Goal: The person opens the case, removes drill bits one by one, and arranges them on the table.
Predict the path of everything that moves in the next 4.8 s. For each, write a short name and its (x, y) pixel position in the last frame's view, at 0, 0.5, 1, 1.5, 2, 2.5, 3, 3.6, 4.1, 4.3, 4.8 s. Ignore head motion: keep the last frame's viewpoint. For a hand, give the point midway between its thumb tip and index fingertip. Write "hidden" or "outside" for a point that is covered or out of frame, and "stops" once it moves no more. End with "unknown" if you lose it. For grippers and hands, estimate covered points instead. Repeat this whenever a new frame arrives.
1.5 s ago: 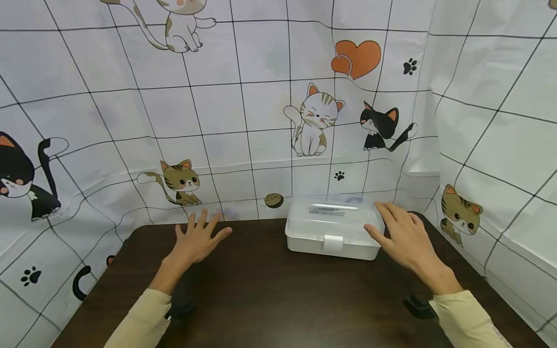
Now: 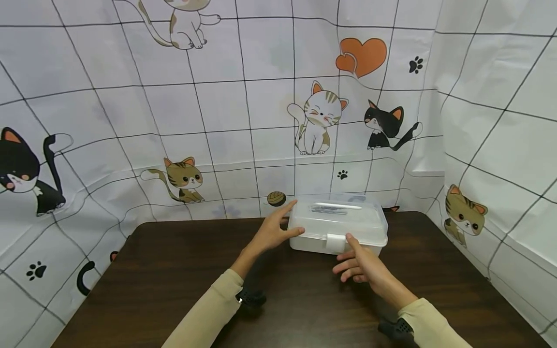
white plastic case with clear lid: (338, 226) (337, 227) (337, 227) (336, 226) (337, 226) (337, 227) (337, 230) (332, 236) (327, 254) (326, 264) (316, 271)
left hand: (297, 214) (297, 216) (296, 217) (296, 216) (296, 216) (297, 216) (299, 220) (290, 205) (279, 193) (276, 195) (268, 206)
right hand: (339, 245) (337, 242) (337, 241) (337, 250) (336, 258) (348, 247) (368, 223) (378, 219) (383, 208) (380, 207) (364, 215)

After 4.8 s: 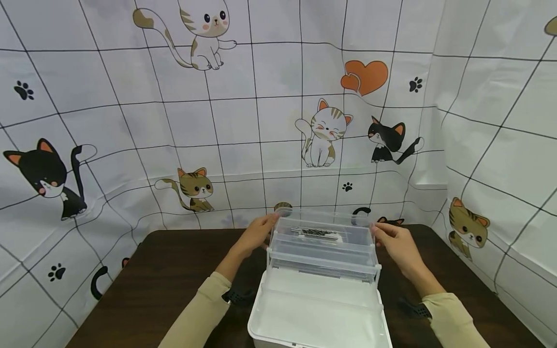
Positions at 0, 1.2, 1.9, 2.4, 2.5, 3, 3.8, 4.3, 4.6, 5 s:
thin metal drill bit: hidden hidden hidden hidden hidden hidden hidden hidden (308, 228) (286, 216)
left hand: (275, 214) (270, 237) (270, 238) (273, 207) (281, 209) (297, 226) (297, 231) (292, 227) (286, 221) (265, 212)
right hand: (368, 224) (356, 242) (359, 225) stops

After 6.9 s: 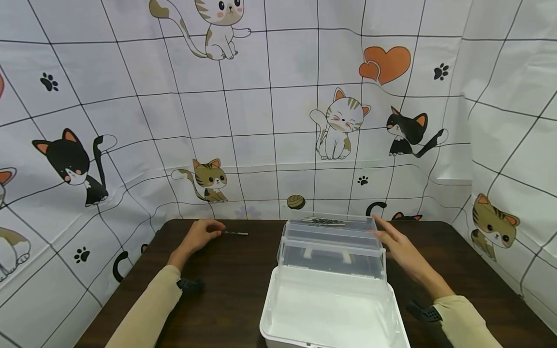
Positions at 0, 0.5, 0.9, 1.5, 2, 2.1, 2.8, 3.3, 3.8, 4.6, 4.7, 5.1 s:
thin metal drill bit: hidden hidden hidden hidden hidden hidden hidden (328, 220) (309, 212) (259, 221) (253, 226) (237, 234)
left hand: (221, 229) (223, 231) (226, 227) (273, 201) (309, 220) (311, 222) (312, 226) (309, 219) (290, 213) (241, 222) (236, 227) (221, 233)

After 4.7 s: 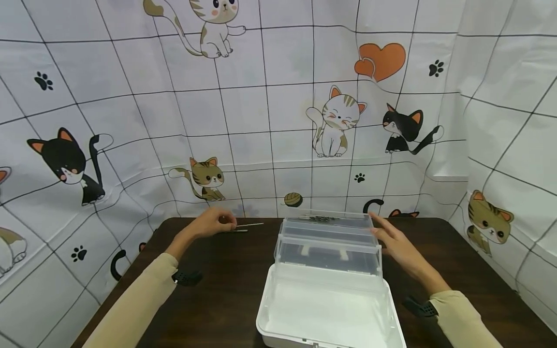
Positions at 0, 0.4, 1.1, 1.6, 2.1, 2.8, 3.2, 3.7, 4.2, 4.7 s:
thin metal drill bit: (249, 224) (234, 231) (232, 231) stops
left hand: (233, 225) (219, 231) (217, 231) (224, 225) (275, 205) (306, 217) (299, 216) (299, 220) (298, 220) (303, 215)

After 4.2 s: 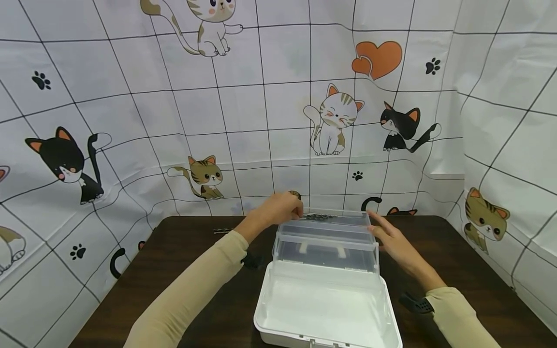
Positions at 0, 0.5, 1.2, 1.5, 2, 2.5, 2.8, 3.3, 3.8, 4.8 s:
thin metal drill bit: (314, 216) (317, 216) (287, 203) (264, 204) (237, 223) (231, 232) (232, 233) (231, 232) (231, 232) hidden
left hand: (296, 218) (301, 214) (272, 200) (251, 202) (232, 220) (222, 227) (220, 231) (221, 232) (221, 230) (302, 214)

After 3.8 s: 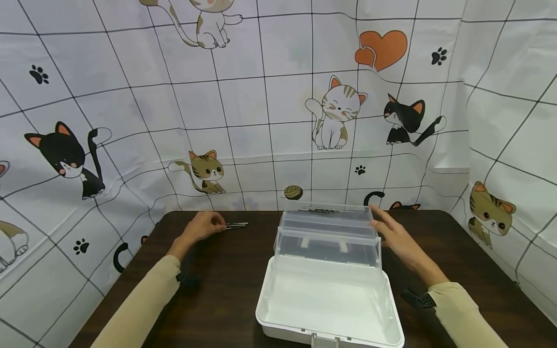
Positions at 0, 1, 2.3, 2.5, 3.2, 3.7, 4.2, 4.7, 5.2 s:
thin metal drill bit: hidden hidden (313, 205) (303, 199) (255, 208) (239, 225) (238, 230) (238, 229) hidden
left hand: (223, 225) (304, 209) (296, 205) (287, 201) (242, 212) (228, 225) (227, 231) (233, 223) (285, 202)

